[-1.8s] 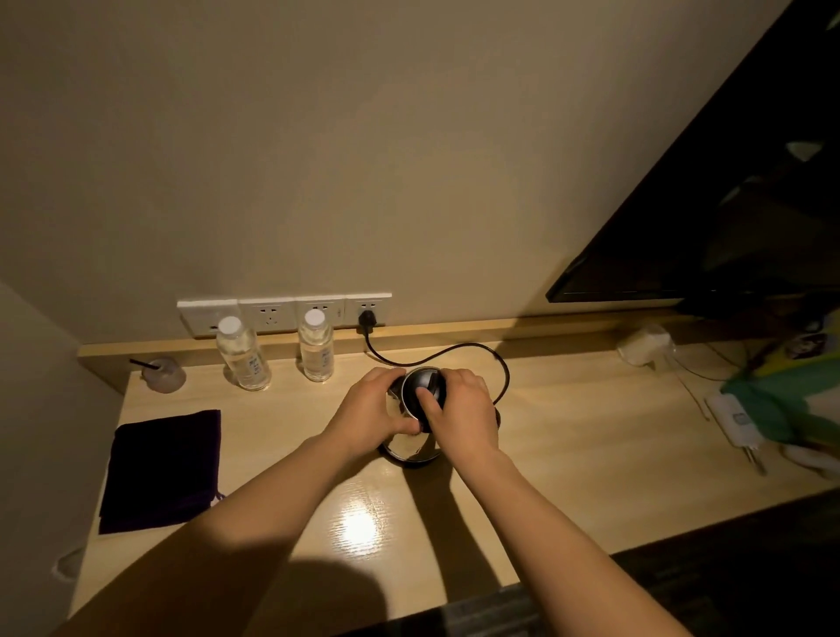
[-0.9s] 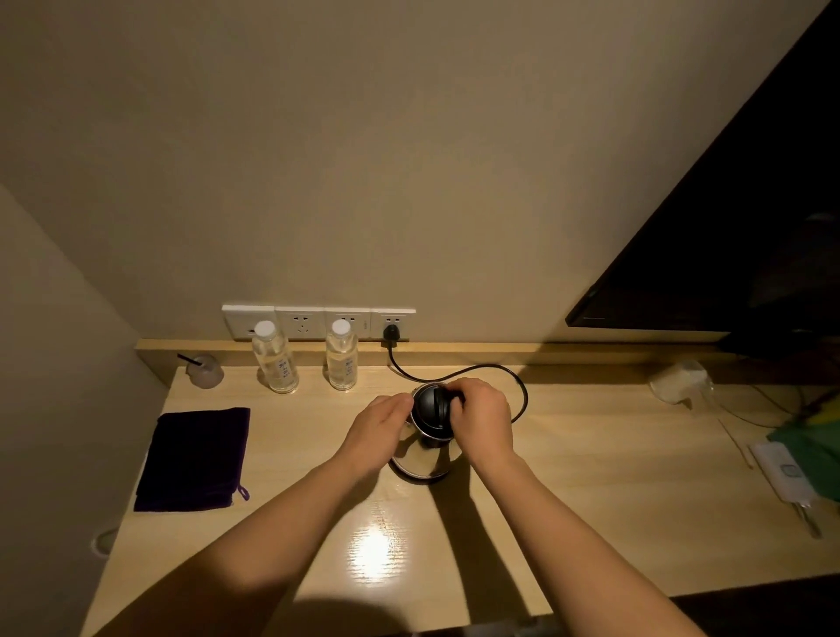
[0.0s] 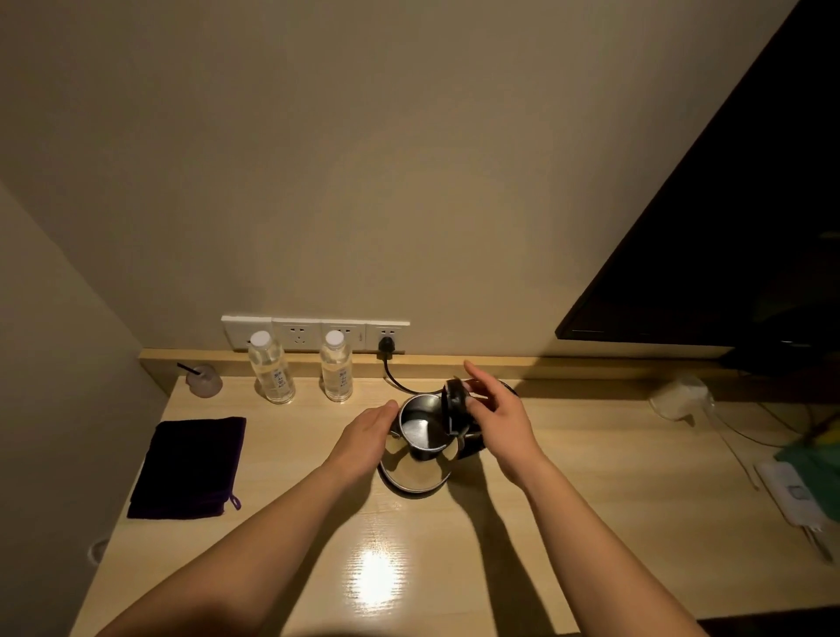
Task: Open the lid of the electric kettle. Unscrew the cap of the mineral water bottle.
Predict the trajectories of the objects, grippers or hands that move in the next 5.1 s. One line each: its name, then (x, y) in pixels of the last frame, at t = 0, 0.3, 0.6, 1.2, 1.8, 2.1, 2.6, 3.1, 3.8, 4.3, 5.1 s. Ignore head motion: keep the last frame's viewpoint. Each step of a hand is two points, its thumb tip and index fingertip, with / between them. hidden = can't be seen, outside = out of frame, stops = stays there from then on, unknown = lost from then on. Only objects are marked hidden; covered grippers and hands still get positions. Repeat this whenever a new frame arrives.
black hinged kettle lid: (455, 406) (474, 404) stops
clear plastic water bottle: (272, 370) (272, 370) (272, 370) (272, 370) (269, 370) (275, 392) (273, 416) (285, 413) (298, 421) (313, 430) (315, 429)
white bottle cap: (260, 339) (260, 339) (260, 339) (260, 339) (263, 352) (264, 359) (256, 369) (261, 366) (221, 405) (218, 443) (211, 457)
left hand: (394, 401)/(406, 410) (394, 399)/(410, 415) (396, 398)/(408, 409) (296, 360)/(289, 350) (260, 348)/(262, 338) (251, 365)/(259, 346) (270, 384)/(271, 345) (275, 362)/(264, 355) (225, 409)/(226, 402) (224, 441)/(217, 455) (288, 456)/(294, 407)
right hand: (469, 399)/(463, 362) (493, 382)/(474, 369) (490, 393)/(485, 370) (339, 374)/(335, 341) (262, 391)/(275, 355) (253, 397)/(266, 351) (241, 410)/(264, 380) (249, 408)/(269, 377) (263, 425)/(286, 389) (274, 436)/(299, 401) (280, 435)/(308, 400)

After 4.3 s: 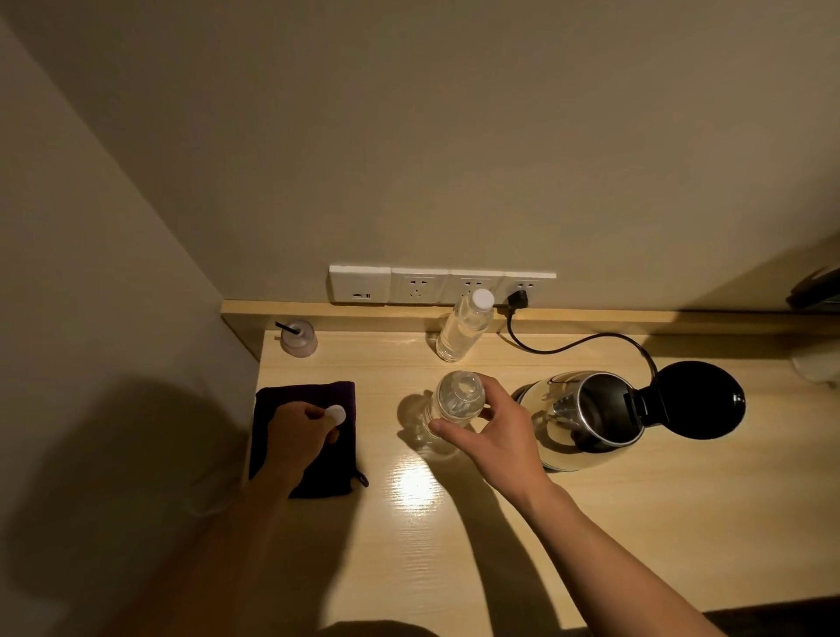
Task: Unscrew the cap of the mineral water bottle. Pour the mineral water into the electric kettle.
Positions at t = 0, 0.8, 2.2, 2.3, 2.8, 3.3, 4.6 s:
clear plastic water bottle: (453, 407) (467, 412) (554, 458) (549, 459) (546, 448) (548, 455) (529, 455)
white bottle cap: (335, 415) (330, 432) (330, 432) (330, 432) (330, 432) hidden hidden
left hand: (340, 413)/(335, 429) (460, 455)/(446, 389) (574, 488)/(570, 426) (569, 487)/(566, 430) (583, 471)/(561, 429) (592, 475)/(568, 443) (589, 467)/(550, 442)
right hand: (432, 427)/(453, 382) (449, 431)/(472, 385) (566, 501)/(613, 472) (560, 500)/(605, 471) (553, 504)/(594, 474) stops

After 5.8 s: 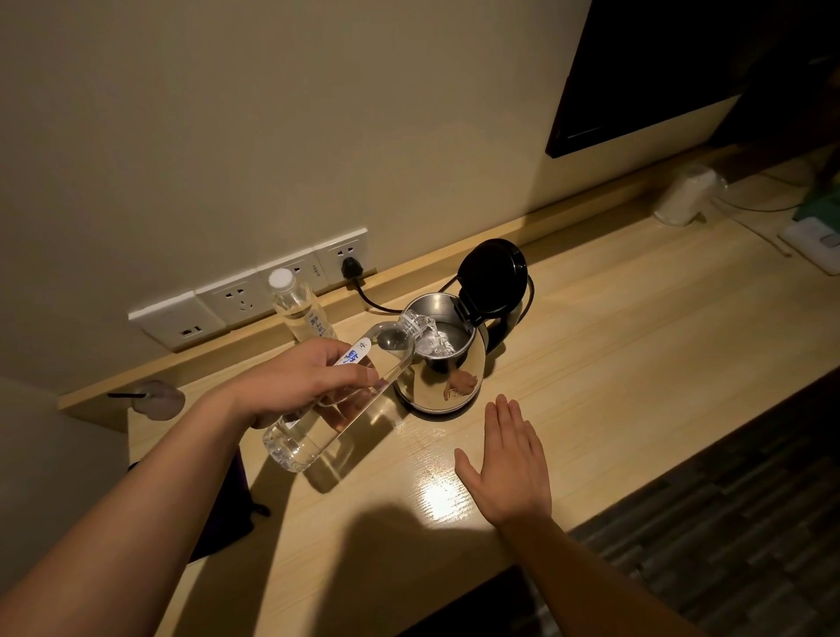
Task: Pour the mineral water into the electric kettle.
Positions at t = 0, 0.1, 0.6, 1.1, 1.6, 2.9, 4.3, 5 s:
clear plastic water bottle: (340, 395) (339, 394) (338, 395) (336, 397) (335, 394) (328, 383) stops
left hand: (379, 376)/(374, 381) (380, 377)/(373, 382) (379, 377)/(367, 385) (382, 377)/(362, 389) (385, 376)/(358, 388) (374, 357)/(351, 376) (376, 362)/(352, 377) (376, 354)/(354, 369)

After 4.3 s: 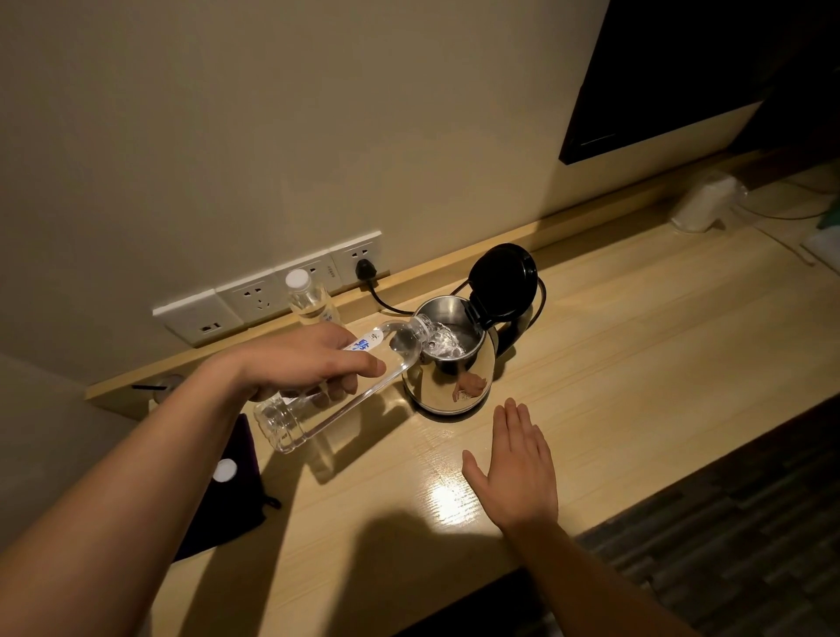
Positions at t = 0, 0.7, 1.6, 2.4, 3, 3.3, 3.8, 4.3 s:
clear plastic water bottle: (341, 382) (340, 377) (338, 376) (335, 367) (336, 350) (339, 339) (349, 324) (361, 319)
left hand: (387, 362)/(363, 376) (387, 355)/(365, 369) (390, 358)/(363, 368) (393, 355)/(364, 362) (394, 345)/(362, 342) (401, 345)/(364, 333) (406, 338)/(366, 321) (412, 335)/(366, 310)

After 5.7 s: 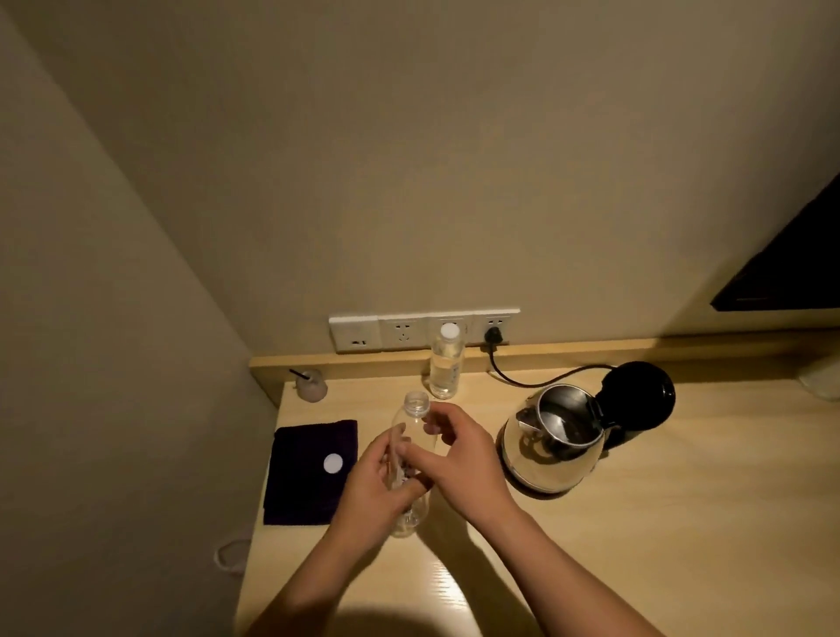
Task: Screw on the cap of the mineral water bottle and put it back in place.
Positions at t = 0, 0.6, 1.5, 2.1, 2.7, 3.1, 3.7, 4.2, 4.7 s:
clear plastic water bottle: (411, 462) (403, 458) (400, 426) (406, 399) (381, 440) (381, 372) stops
white bottle cap: (332, 462) (335, 459) (374, 372) (379, 340) (366, 345) (384, 328) (383, 336) (381, 336) (378, 340)
left hand: (428, 484)/(409, 425) (339, 462)/(334, 451) (382, 387)/(370, 355) (399, 344)/(379, 341) (376, 341)/(387, 341) (367, 381)/(359, 346) (387, 381)/(373, 364) (383, 374)/(374, 366) (380, 376)/(373, 354)
right hand: (401, 446)/(419, 408) (387, 452)/(402, 409) (375, 421)/(394, 373) (383, 393)/(401, 341) (393, 417)/(355, 369) (386, 368)/(380, 322) (384, 367)/(381, 331) (382, 368)/(383, 333) (382, 371)/(388, 331)

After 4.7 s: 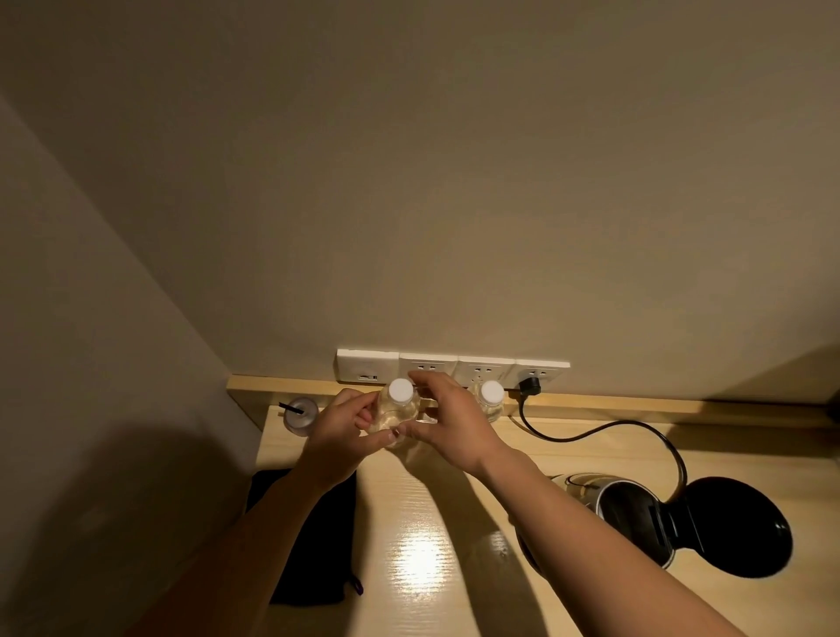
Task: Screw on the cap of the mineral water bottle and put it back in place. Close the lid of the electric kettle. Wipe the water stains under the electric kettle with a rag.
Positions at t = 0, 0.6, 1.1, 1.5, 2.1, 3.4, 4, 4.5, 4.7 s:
black hinged kettle lid: (736, 527) (736, 527) (736, 527) (726, 521) (673, 535) (636, 522) stops
left hand: (397, 431)/(387, 398) (320, 490)/(304, 464) (375, 507)/(354, 495) (652, 488)/(626, 466) (679, 507)/(672, 493) (440, 485)/(430, 471) (286, 513)/(251, 515) (278, 524)/(259, 530) (280, 515)/(271, 529)
right hand: (401, 428)/(410, 373) (523, 489)/(536, 420) (744, 541)/(771, 474) (731, 552)/(748, 482) (672, 573)/(671, 471) (515, 524)/(515, 462) (345, 513)/(353, 526) (325, 513)/(333, 514) (331, 510)/(344, 510)

